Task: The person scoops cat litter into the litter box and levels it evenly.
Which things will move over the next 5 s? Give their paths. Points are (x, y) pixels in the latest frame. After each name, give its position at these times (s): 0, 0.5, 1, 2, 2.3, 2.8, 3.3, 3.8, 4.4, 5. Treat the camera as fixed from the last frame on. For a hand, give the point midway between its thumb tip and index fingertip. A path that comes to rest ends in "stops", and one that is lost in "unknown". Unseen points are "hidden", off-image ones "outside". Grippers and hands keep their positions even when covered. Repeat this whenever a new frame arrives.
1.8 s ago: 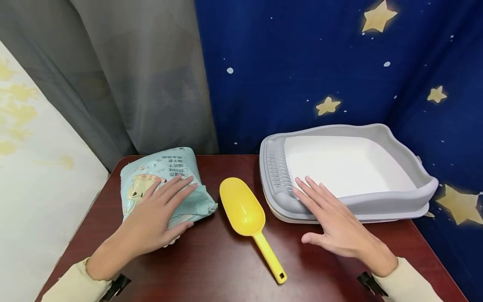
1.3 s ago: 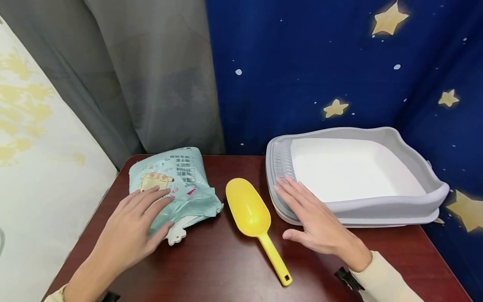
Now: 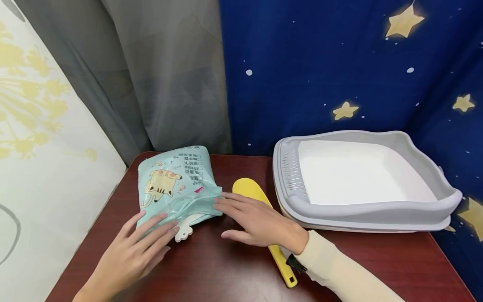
left hand: (166, 237) (163, 231) (156, 233) (155, 231) (155, 230) (158, 226) (158, 225) (157, 226) (157, 224) (153, 227)
right hand: (213, 222) (200, 226) (191, 231) (180, 231) (178, 227) (180, 220) (181, 220) (182, 221) stops

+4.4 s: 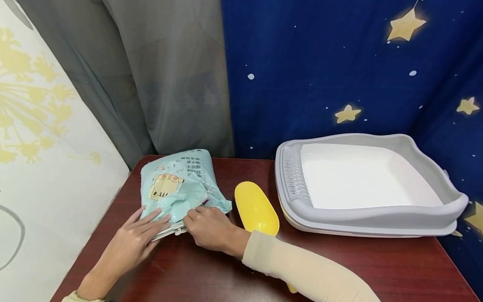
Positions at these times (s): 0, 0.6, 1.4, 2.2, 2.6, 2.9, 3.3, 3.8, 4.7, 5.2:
white and brown bag clip: (177, 229) (177, 231) (178, 232) (179, 234) (179, 234) (178, 234) (179, 235) (180, 234) (207, 230) (224, 253)
right hand: (185, 225) (187, 225) (190, 227) (190, 228) (191, 229) (191, 230) (191, 230) (193, 230) (213, 240) (226, 263)

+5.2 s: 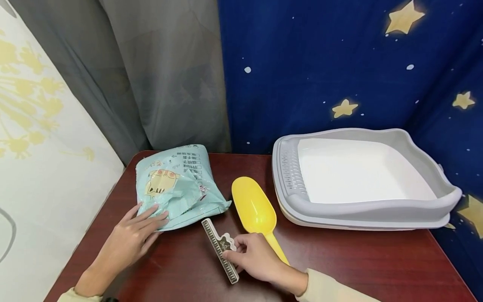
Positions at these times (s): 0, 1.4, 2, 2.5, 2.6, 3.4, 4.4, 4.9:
white and brown bag clip: (221, 249) (236, 239) (236, 247) stops
right hand: (223, 259) (232, 247) (234, 257) (235, 262) (235, 262) (237, 257) (240, 254) (239, 259)

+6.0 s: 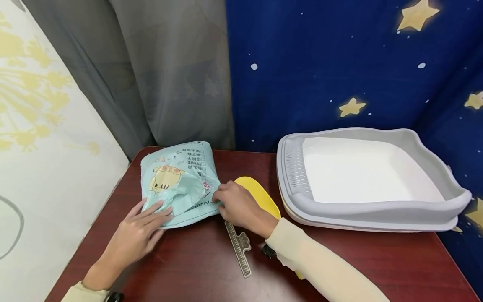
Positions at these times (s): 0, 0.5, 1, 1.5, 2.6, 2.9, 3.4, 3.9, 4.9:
left hand: (163, 222) (168, 221) (181, 217) (193, 224) (194, 227) (192, 227) (186, 226) (180, 223) (181, 213)
right hand: (213, 205) (216, 207) (214, 208) (215, 215) (214, 205) (213, 202) (214, 198) (215, 192) (218, 202)

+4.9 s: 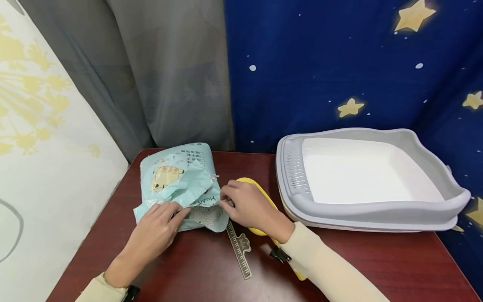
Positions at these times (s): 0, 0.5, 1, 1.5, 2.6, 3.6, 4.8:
yellow plastic scoop: (263, 217) (263, 217) (263, 217) (261, 212) (238, 223) hidden hidden
left hand: (181, 214) (181, 214) (181, 214) (182, 213) (181, 214) (184, 228) (186, 220)
right hand: (217, 203) (247, 225) (278, 247) (282, 244) (272, 270) (267, 251) (261, 235)

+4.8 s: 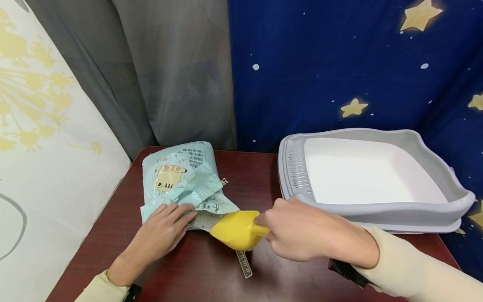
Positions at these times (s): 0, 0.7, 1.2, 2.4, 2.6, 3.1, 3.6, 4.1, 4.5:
yellow plastic scoop: (246, 230) (242, 231) (233, 227) (223, 228) (224, 229) (229, 235) (230, 237) stops
right hand: (262, 236) (262, 240) (246, 238) (237, 239) (240, 240) (246, 250) (252, 251) stops

